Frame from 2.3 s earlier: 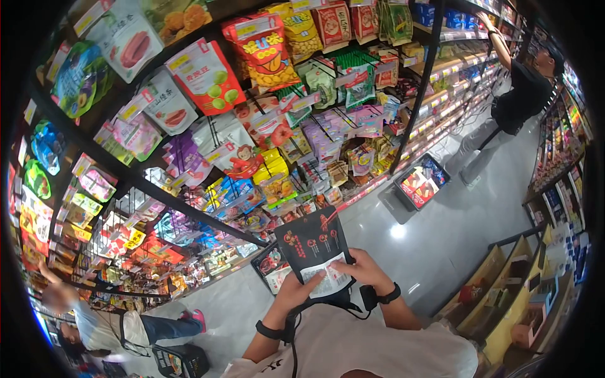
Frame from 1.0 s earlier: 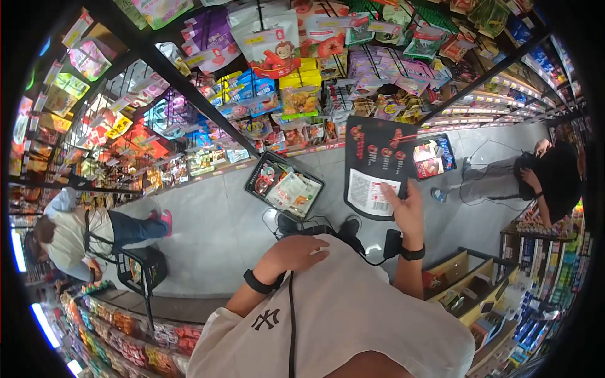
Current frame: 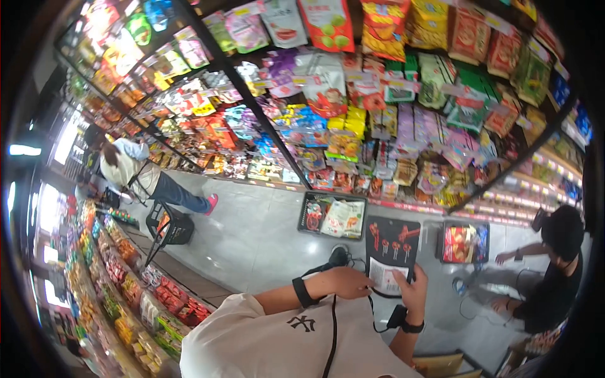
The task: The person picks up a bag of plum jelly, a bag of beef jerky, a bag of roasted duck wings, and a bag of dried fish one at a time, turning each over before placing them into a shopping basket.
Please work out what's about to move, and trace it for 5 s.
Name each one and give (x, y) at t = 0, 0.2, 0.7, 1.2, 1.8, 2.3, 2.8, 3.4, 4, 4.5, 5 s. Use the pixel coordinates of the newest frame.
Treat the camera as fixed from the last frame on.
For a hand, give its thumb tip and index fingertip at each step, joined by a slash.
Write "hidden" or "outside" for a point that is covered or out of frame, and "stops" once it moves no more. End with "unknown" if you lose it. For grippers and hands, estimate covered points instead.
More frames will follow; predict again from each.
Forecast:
black beef jerky bag: (391, 255) (387, 249) (302, 214) (308, 199) (328, 219) (334, 216) (334, 216) (334, 216) hidden hidden hidden
white roasted duck wings pouch: (347, 218) (347, 218) (347, 218) (347, 218) (347, 218) (356, 218) (346, 204) (228, 250) (191, 279) (217, 236) (212, 226)
left hand: (369, 294)/(372, 286) (359, 286)/(363, 276) (291, 248)/(295, 241) (265, 245)/(271, 239) (305, 265)/(308, 264) (306, 256)/(308, 255) (295, 239)/(296, 237) (222, 251)/(246, 246) (194, 296)/(202, 281) (218, 258)/(223, 243) (212, 247)/(222, 234)
right hand: (396, 273)/(400, 265) (392, 264)/(397, 261) (302, 227)/(312, 221) (309, 204)/(313, 203) (329, 224)/(331, 229) (354, 231)/(355, 232) (363, 209)/(368, 211) (244, 270)/(248, 268) (202, 275)/(199, 264) (218, 243)/(219, 216) (214, 231)/(216, 213)

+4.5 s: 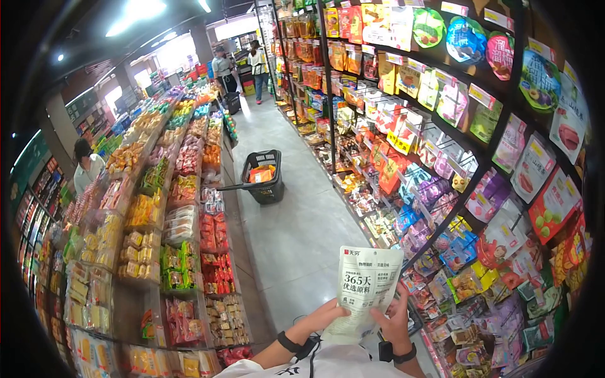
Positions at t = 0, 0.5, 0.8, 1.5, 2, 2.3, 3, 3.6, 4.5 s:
white roasted duck wings pouch: (364, 293) (367, 281) (333, 254) (300, 223) (335, 190) (349, 184) (313, 149) (305, 137) (332, 118)
left hand: (346, 312)/(358, 300) (351, 298)/(362, 290) (319, 267)/(325, 261) (288, 233)/(295, 229) (326, 198)/(330, 196) (341, 190)/(344, 191) (305, 156)/(310, 156) (297, 142)/(300, 145) (324, 117)/(327, 121)
right hand: (370, 310)/(390, 286) (375, 295)/(386, 278) (338, 261)/(350, 250) (303, 225)/(313, 217) (342, 188)/(350, 181) (355, 182)/(362, 176) (317, 146)/(325, 143) (308, 133)/(316, 131) (343, 115)/(342, 115)

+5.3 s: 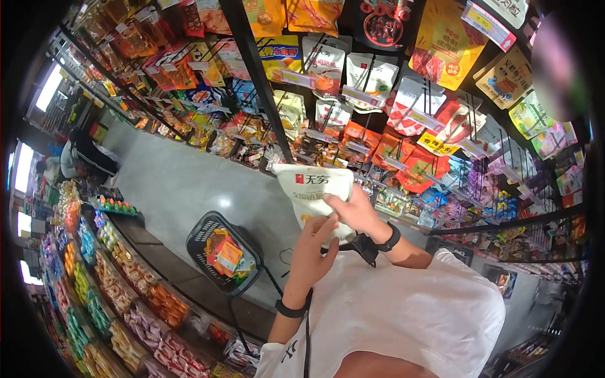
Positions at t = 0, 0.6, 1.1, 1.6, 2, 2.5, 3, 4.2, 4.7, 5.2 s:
white roasted duck wings pouch: (318, 201) (365, 139) (359, 122) (358, 117) (366, 93) (364, 86) (364, 86) hidden hidden hidden
left hand: (336, 240)/(336, 213) (353, 143)/(340, 123) (341, 118)/(342, 119) (335, 123)/(332, 113) (291, 144)/(294, 139) (253, 222)/(255, 215) (286, 249)/(286, 238) (480, 330)/(479, 328) (487, 330)/(484, 325) (501, 300)/(496, 294)
right hand: (323, 199)/(323, 183) (374, 125)/(370, 124) (372, 110)/(371, 113) (370, 103)/(368, 103) (375, 82)/(377, 89) (350, 144)/(351, 140) (362, 195)/(362, 195) (461, 354)/(461, 352) (497, 323)/(496, 322) (506, 287)/(503, 286)

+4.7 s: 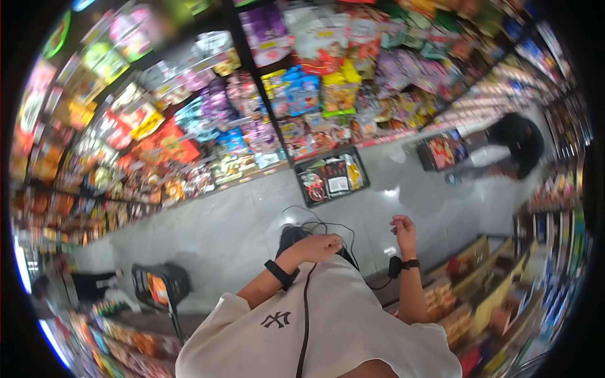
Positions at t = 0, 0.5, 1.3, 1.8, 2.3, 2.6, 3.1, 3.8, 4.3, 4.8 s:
black beef jerky bag: (337, 177) (337, 177) (337, 177) (337, 177) (337, 177) (337, 177) (336, 175) (336, 177) (356, 169) (349, 192)
left hand: (338, 249)/(337, 242) (325, 196)/(318, 191) (377, 209)/(366, 211) (368, 237)/(359, 235) (369, 232)/(359, 231) (385, 238)/(376, 235) (379, 258)/(376, 255) (377, 259)/(374, 255) (372, 251)/(368, 248) (359, 235)/(336, 226)
right hand: (397, 219)/(394, 218) (364, 165)/(360, 166) (378, 166)/(378, 169) (359, 182)/(360, 184) (380, 180)/(380, 183) (369, 184)/(372, 187) (343, 185)/(350, 190) (339, 188)/(342, 191) (363, 176)/(359, 174) (377, 202)/(367, 193)

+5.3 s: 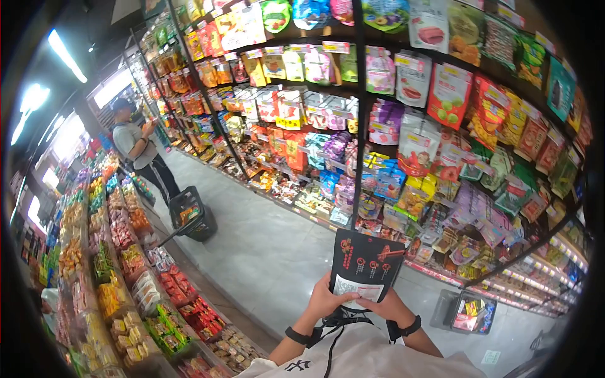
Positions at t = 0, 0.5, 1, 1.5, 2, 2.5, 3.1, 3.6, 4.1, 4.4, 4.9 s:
black beef jerky bag: (365, 268) (418, 314) (398, 284) (285, 203) (264, 152) (255, 131) (235, 108) (229, 85) (226, 78) (222, 72) (221, 69)
left hand: (358, 294)/(350, 274) (393, 333)/(395, 316) (376, 308)/(376, 291) (283, 232)/(280, 220) (262, 172)/(263, 169) (252, 140)/(256, 140) (240, 113)/(233, 108) (234, 93)/(222, 86) (229, 81)/(219, 77) (224, 76)/(216, 71) (223, 73)/(215, 66)
right hand: (359, 302)/(360, 285) (397, 339)/(400, 325) (386, 316)/(387, 305) (298, 226)/(298, 223) (283, 160)/(281, 175) (271, 138)/(271, 138) (247, 115)/(246, 117) (237, 92)/(239, 90) (233, 88)/(236, 83) (228, 82)/(230, 78) (226, 81)/(228, 76)

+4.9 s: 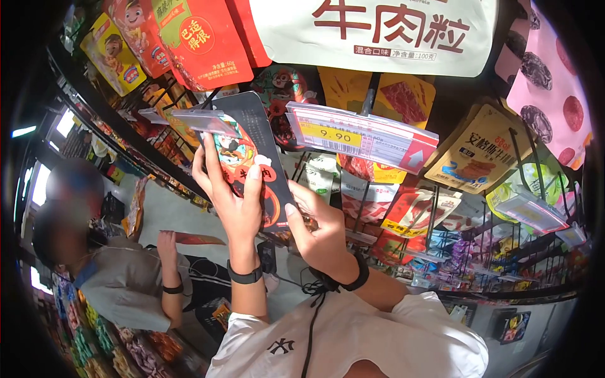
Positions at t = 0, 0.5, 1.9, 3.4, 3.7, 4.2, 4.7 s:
black beef jerky bag: (248, 163) (244, 170) (303, 206) hidden hidden hidden hidden
left hand: (257, 166)/(206, 135) (257, 168)/(211, 137) (363, 279)/(366, 261) unknown
right hand: (289, 208)/(288, 183) (288, 212)/(285, 187) (427, 350)/(428, 343) unknown

